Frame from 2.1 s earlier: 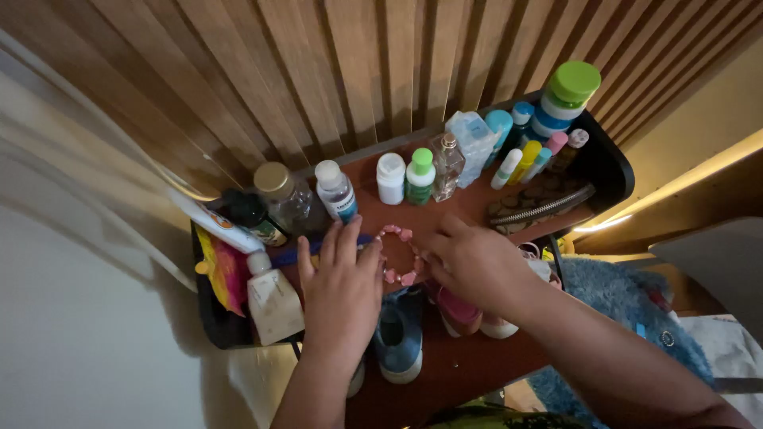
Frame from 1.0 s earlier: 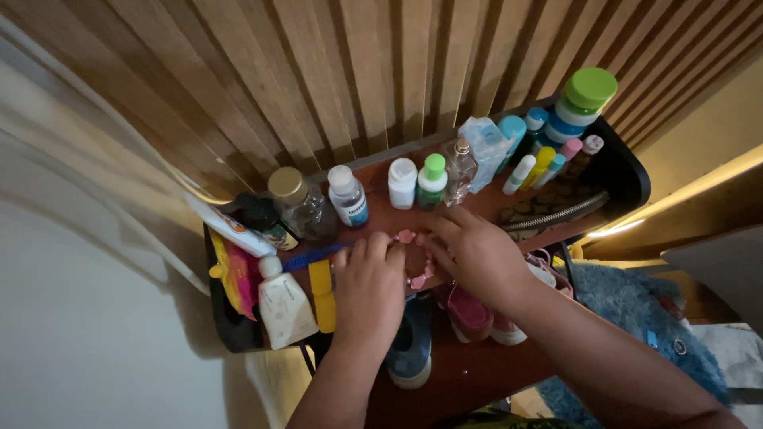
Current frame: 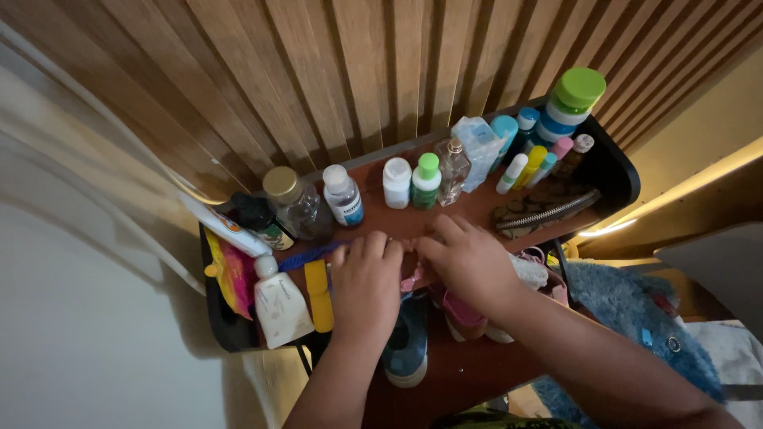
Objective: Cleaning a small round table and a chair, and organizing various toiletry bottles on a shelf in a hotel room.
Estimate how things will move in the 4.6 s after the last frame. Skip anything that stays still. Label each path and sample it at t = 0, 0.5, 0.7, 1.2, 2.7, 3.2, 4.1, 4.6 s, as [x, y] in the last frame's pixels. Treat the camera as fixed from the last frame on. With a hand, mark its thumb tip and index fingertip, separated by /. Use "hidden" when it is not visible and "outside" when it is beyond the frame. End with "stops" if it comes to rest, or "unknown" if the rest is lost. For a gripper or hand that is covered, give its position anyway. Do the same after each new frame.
white cleaning cloth: [529, 272] [531, 275] [529, 275] [525, 275] hidden [461, 300] [585, 321] [640, 293]
pink bead bracelet: [409, 262] [406, 261] [405, 261] [405, 258] [395, 256] stops
left hand: [397, 257]/[396, 252] [394, 249]/[390, 245] [393, 249]/[390, 246] [392, 251]/[395, 231] [380, 267]/[386, 243] [439, 295]/[438, 270] [552, 334]/[559, 315] [652, 363]/[679, 323]
right hand: [430, 247]/[418, 245] [431, 252]/[422, 250] [439, 255]/[433, 267] [434, 250]/[423, 249] [438, 257]/[431, 241] [456, 276]/[449, 250] [635, 284]/[650, 250] [645, 337]/[668, 290]

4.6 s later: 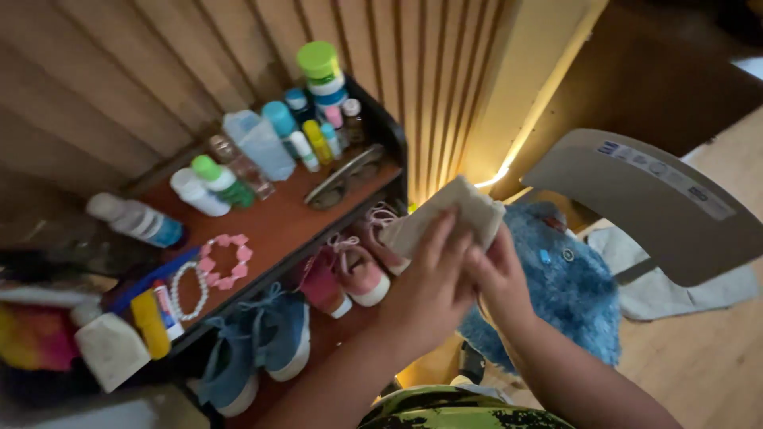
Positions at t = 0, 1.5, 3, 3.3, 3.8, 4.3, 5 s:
white cleaning cloth: [448, 220] [556, 226] [537, 307] [525, 292] [529, 282] [523, 310] [512, 321]
small blue clip: [545, 256] [545, 256] [545, 256] [545, 256] [540, 253] [523, 264] [518, 304]
metal key rings: [568, 255] [568, 255] [568, 255] [568, 255] [565, 254] [555, 274] [529, 307]
left hand: [469, 276]/[469, 235] [563, 240]/[549, 222] [494, 283]/[495, 278] [501, 267]/[504, 266] [515, 267]/[517, 259] [508, 276]/[503, 270] [506, 298]/[509, 305]
right hand: [463, 256]/[478, 211] [525, 256]/[570, 208] [532, 315]/[542, 304] [525, 295]/[529, 293] [524, 280]/[529, 275] [517, 304]/[517, 290] [510, 335]/[512, 310]

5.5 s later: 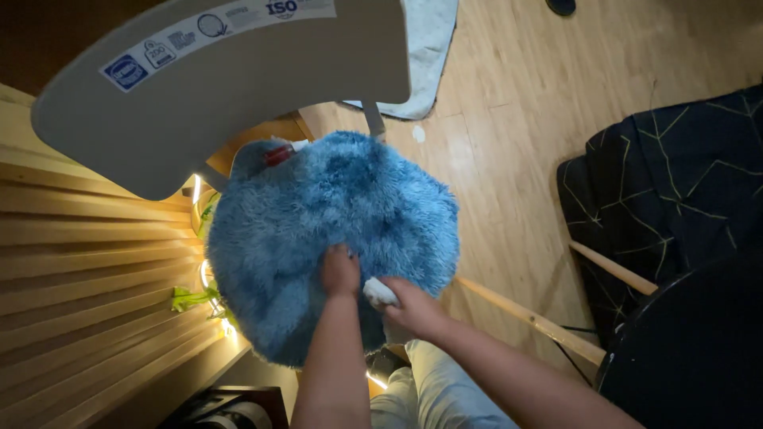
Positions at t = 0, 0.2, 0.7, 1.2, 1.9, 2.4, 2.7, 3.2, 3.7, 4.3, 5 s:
white cleaning cloth: [380, 293] [396, 289] [426, 414] outside outside outside outside outside outside outside outside
small blue clip: [357, 314] [360, 345] outside outside outside outside outside outside outside hidden hidden
metal key rings: [367, 336] [375, 363] outside hidden hidden hidden outside outside outside hidden hidden
left hand: [354, 257]/[349, 255] [357, 256]/[354, 258] [391, 393]/[395, 385] outside outside outside outside outside outside outside outside
right hand: [385, 311]/[374, 282] [388, 286]/[389, 273] [422, 426]/[399, 385] outside outside outside outside outside/[479, 413] outside/[482, 413] outside/[473, 400] outside

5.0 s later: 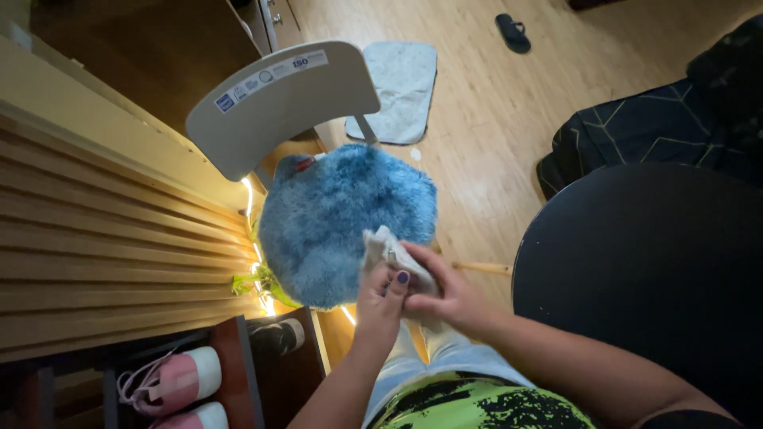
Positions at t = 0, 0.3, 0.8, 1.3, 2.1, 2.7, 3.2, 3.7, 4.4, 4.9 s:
white cleaning cloth: [393, 262] [411, 273] [397, 296] [423, 285] [431, 280] [437, 285] [437, 282] [419, 276] [426, 300] [440, 271]
small blue clip: hidden [368, 295] hidden hidden hidden [380, 291] [377, 295] [394, 307] [392, 301] [390, 297]
metal key rings: hidden [346, 256] hidden hidden [384, 269] [407, 274] hidden hidden hidden hidden
left hand: [404, 276]/[413, 276] [356, 265]/[377, 265] [375, 274]/[391, 267] [395, 279]/[409, 276] [396, 274]/[408, 258] [404, 286]/[409, 278] [396, 282]/[404, 290] [411, 295]/[416, 292] [412, 305]/[418, 301] [407, 287]/[405, 296]
right hand: [406, 305]/[400, 246] [425, 259]/[414, 237] [414, 291]/[404, 259] [428, 282]/[428, 261] [434, 278]/[416, 251] [421, 276]/[425, 282] [439, 267]/[435, 253] [417, 288]/[438, 225] [415, 284]/[406, 266] [446, 258]/[436, 227]

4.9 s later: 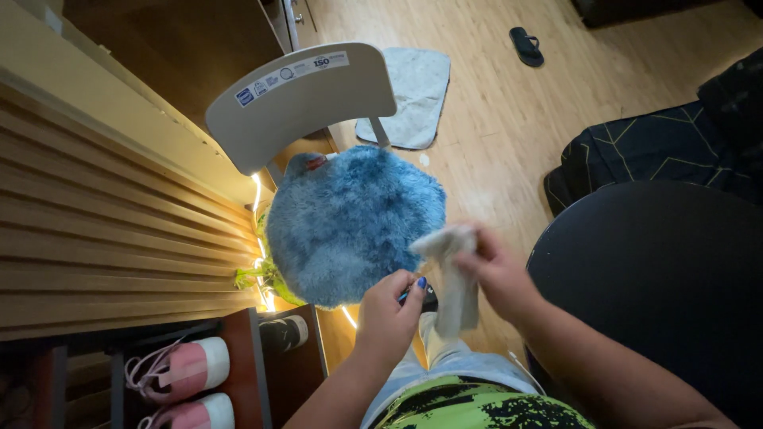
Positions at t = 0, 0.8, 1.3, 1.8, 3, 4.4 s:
white cleaning cloth: [453, 274] [446, 301] [442, 308] [451, 291] [464, 297] [477, 283]
small blue clip: [403, 297] hidden hidden [409, 308] [412, 307] [424, 308]
left hand: [421, 288]/[418, 297] [432, 307]/[432, 312] [432, 307]/[432, 311] [427, 302]/[427, 309] [433, 296]/[442, 308] [445, 302]/[444, 312]
right hand: [459, 261]/[451, 230] [440, 277]/[446, 256] [433, 290]/[421, 266] [453, 270]/[445, 245] [457, 275]/[457, 263] [476, 263]/[467, 234]

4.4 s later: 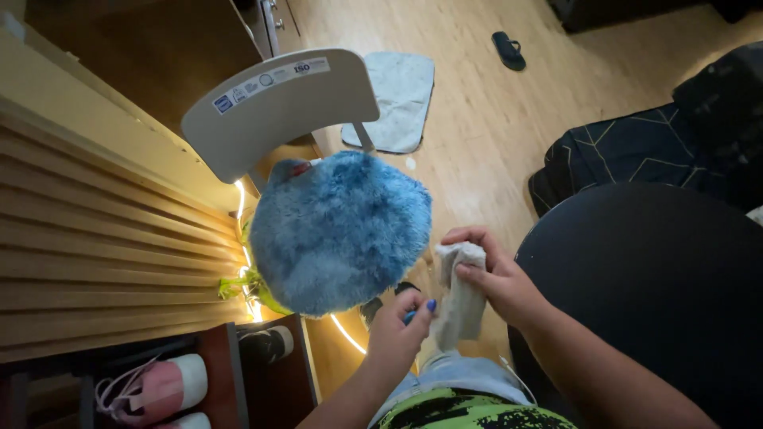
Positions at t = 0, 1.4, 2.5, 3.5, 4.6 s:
white cleaning cloth: [460, 290] [454, 307] [448, 319] [452, 318] [389, 344]
metal key rings: hidden hidden [426, 288] [431, 298] [351, 303]
left hand: [429, 309]/[429, 319] [436, 316]/[443, 326] [426, 309]/[439, 303] [433, 318]/[430, 331] [365, 320]/[378, 343]
right hand: [459, 269]/[450, 241] [443, 288]/[441, 274] [439, 312]/[428, 295] [442, 306]/[431, 290] [370, 331]/[355, 311]

